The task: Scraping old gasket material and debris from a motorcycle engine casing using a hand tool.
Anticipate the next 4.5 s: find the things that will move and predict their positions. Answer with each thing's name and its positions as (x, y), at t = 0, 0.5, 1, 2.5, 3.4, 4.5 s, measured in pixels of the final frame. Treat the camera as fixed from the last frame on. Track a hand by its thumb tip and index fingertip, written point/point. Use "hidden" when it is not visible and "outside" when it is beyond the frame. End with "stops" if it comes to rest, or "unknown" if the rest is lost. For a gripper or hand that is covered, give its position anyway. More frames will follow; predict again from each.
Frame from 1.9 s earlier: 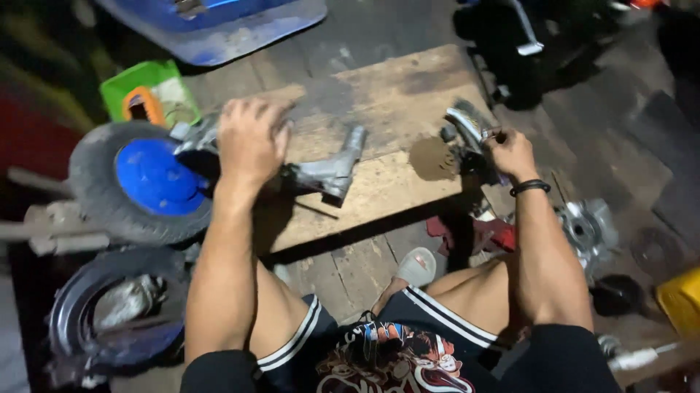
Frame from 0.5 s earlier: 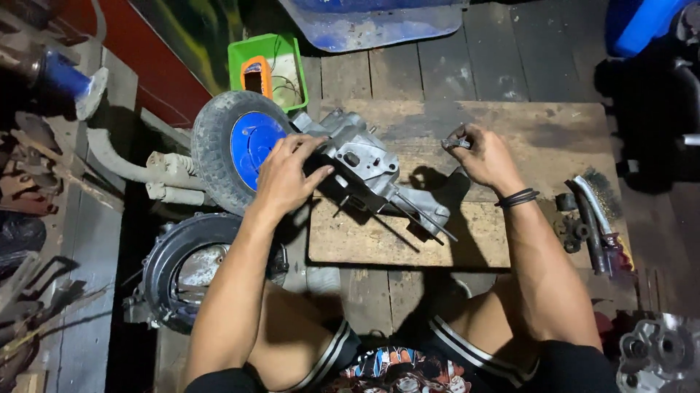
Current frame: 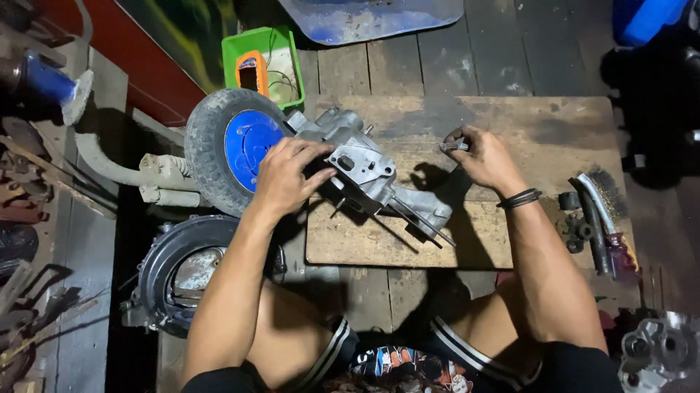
small metal scraper blade: (454, 145) (449, 148) (456, 152) (442, 152) stops
left hand: (331, 172)/(330, 149) (342, 170)/(335, 150) (332, 163)/(336, 150) (333, 167)/(330, 152) (320, 171)/(317, 155) (319, 170)/(315, 129)
right hand: (456, 155)/(457, 144) (446, 157)/(444, 147) (453, 162)/(448, 150) (440, 163)/(435, 152) (441, 168)/(436, 156) (443, 170)/(440, 155)

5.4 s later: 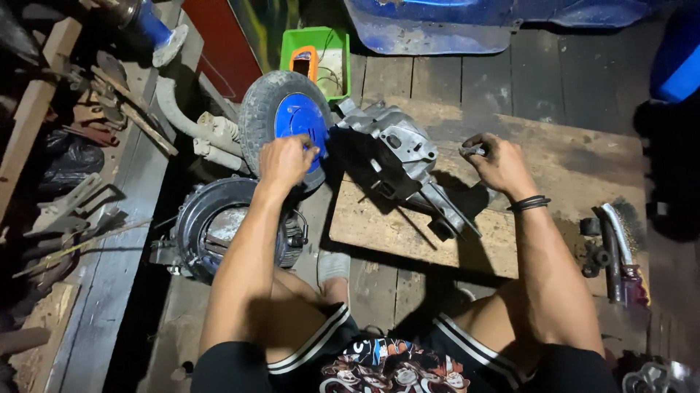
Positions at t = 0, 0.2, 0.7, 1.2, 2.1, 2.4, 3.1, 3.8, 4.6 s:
small metal scraper blade: (472, 151) (471, 152) (483, 157) (481, 158) (489, 157) (490, 157) (452, 203) (441, 221) (432, 235)
left hand: (316, 152)/(312, 153) (320, 165)/(324, 150) (323, 179)/(335, 156) (330, 180)/(340, 162) (356, 199)/(346, 199) (343, 189)/(349, 198) (365, 129)/(354, 127) (362, 148)/(357, 144) (352, 164)/(349, 158)
right hand: (468, 157)/(464, 144) (468, 159)/(462, 145) (479, 167)/(476, 154) (476, 166)/(474, 153) (486, 167)/(482, 153) (485, 167)/(481, 153) (455, 216)/(454, 200) (442, 227)/(440, 208) (440, 239)/(438, 228)

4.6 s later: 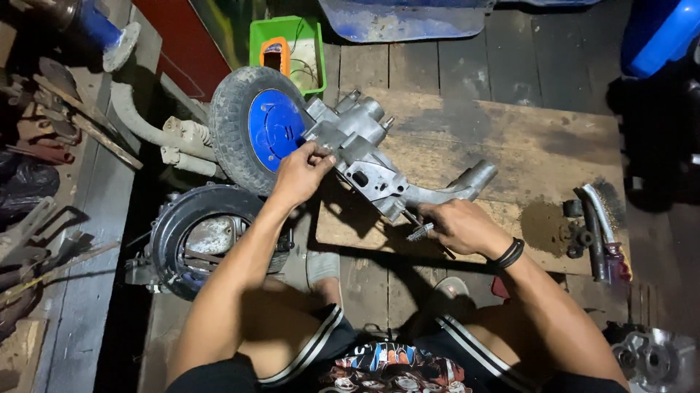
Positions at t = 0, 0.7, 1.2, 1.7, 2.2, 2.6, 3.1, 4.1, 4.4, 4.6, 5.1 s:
left hand: (334, 164)/(331, 157) (330, 161)/(326, 152) (358, 204)/(360, 130) (359, 210)/(365, 144) (352, 217)/(363, 153) (353, 218)/(361, 155) (349, 212)/(361, 149) (333, 200)/(359, 153) (347, 204)/(361, 151) (342, 202)/(359, 151) (332, 197)/(360, 148)
right hand: (430, 235)/(427, 223) (426, 233)/(430, 225) (430, 236)/(431, 226) (430, 249)/(430, 231) (425, 251)/(420, 234) (427, 247)/(418, 230) (424, 247)/(424, 233) (420, 248)/(422, 236) stops

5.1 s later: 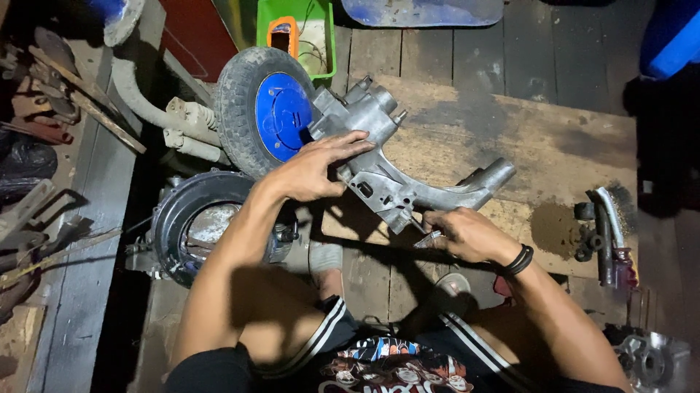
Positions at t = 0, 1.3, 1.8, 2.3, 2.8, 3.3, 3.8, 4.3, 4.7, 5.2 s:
grey metal engine casing: (380, 162) (387, 156) (390, 153) (398, 154) stops
small metal scraper blade: (429, 238) (437, 227) (443, 216) (447, 205) stops
left hand: (343, 192)/(375, 142) (362, 181)/(382, 128) (372, 170)/(383, 126) (378, 149)/(371, 140) (373, 148)/(367, 142) (396, 180)/(401, 159) (373, 158)/(376, 136) (371, 156)/(373, 135) (405, 178)/(398, 134) (410, 186)/(411, 145)
right hand: (432, 245)/(428, 230) (437, 232)/(441, 223) (441, 222)/(440, 214) (446, 215)/(446, 191) (451, 217)/(448, 202) (455, 218)/(450, 202) stops

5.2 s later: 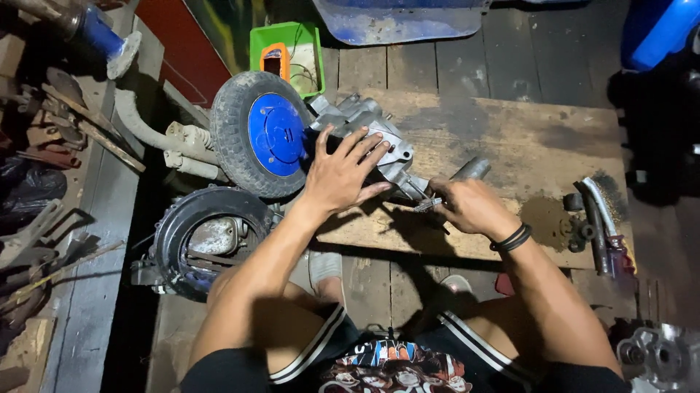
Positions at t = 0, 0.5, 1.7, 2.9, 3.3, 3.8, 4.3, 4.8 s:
left hand: (390, 184)/(387, 146) (363, 169)/(362, 136) (359, 165)/(356, 138) (351, 162)/(354, 138) (354, 166)/(356, 141) (346, 163)/(348, 142) (356, 165)/(360, 135) (352, 163)/(353, 139)

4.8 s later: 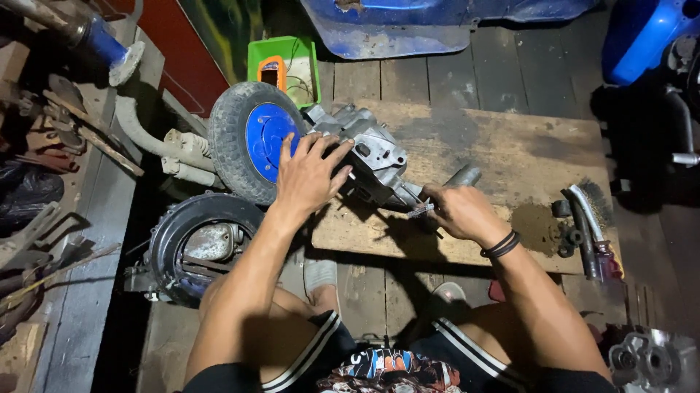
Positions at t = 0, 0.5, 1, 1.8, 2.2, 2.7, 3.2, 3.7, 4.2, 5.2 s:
grey metal engine casing: (373, 160) (372, 161) (372, 160) (373, 162) (372, 162) (372, 162) (372, 163) (373, 162) (372, 161) (385, 140)
small metal scraper blade: (421, 209) (421, 209) (421, 207) (421, 207) (420, 208) (420, 208) (420, 208) (421, 209) (420, 209) (449, 159)
left hand: (348, 168)/(349, 145) (347, 165)/(348, 149) (347, 175)/(349, 154) (349, 179)/(355, 148) (353, 182)/(356, 156) (347, 179)/(353, 154) (341, 172)/(346, 147) (337, 169)/(334, 151) (347, 156)/(345, 136) (360, 107)/(354, 94)
right hand: (434, 216)/(430, 201) (432, 216)/(426, 200) (432, 213)/(429, 200) (430, 215)/(430, 200) (426, 212)/(427, 200) (430, 218)/(434, 207) (429, 215)/(428, 200) (429, 216)/(428, 200) (431, 215)/(428, 198) (450, 153)/(446, 146)

